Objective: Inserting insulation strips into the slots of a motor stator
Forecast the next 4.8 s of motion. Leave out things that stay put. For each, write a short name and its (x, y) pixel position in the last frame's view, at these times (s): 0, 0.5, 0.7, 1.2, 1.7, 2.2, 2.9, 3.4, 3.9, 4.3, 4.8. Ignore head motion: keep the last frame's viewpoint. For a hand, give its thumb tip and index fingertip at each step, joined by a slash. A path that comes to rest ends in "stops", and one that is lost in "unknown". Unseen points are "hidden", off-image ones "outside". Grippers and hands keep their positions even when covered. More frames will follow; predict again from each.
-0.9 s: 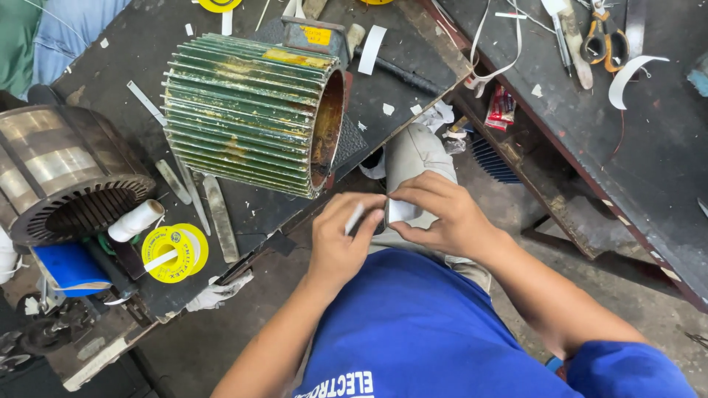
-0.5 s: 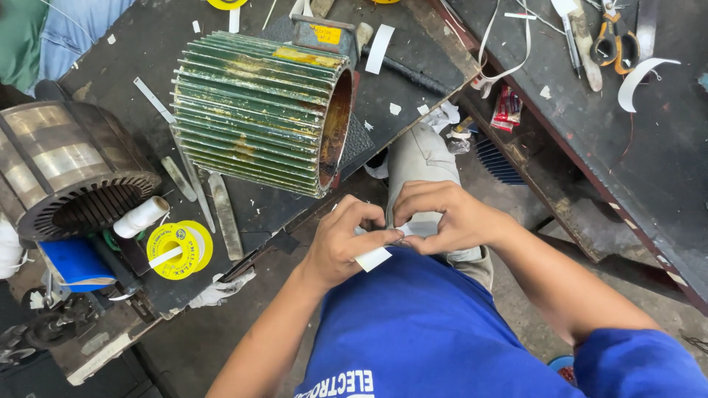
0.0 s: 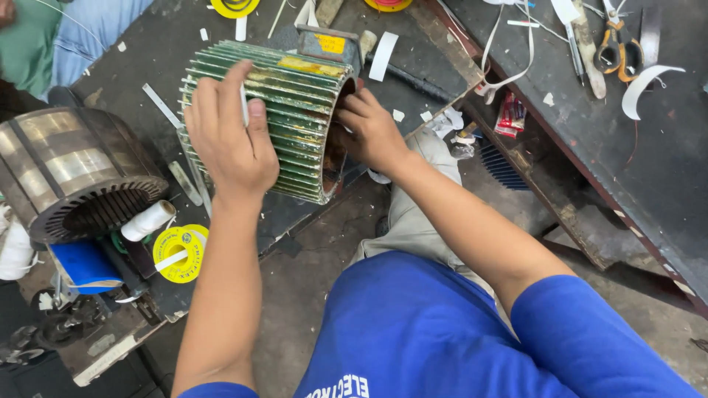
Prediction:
folded white insulation strip: (243, 105) (241, 115) (243, 115) (239, 118) (239, 119) (233, 123) (227, 123) (225, 126) (216, 130) stops
left hand: (252, 105)/(250, 68) (249, 107)/(241, 58) (252, 105)/(247, 60) (247, 109)/(249, 68) (246, 107)/(251, 68) (241, 111)/(249, 72) (234, 112)/(246, 76) (231, 113)/(245, 76) (225, 118)/(240, 87) (224, 118)/(238, 89) (218, 117)/(235, 90)
right hand: (333, 121)/(333, 120) (333, 122)/(330, 121) (325, 121)/(325, 124) (334, 131)/(337, 131) (329, 129)/(335, 132) (329, 131)/(337, 129) (361, 126)/(363, 121) (342, 123)/(340, 117) (332, 140)/(340, 133) (328, 140)/(333, 132) (326, 140)/(327, 129)

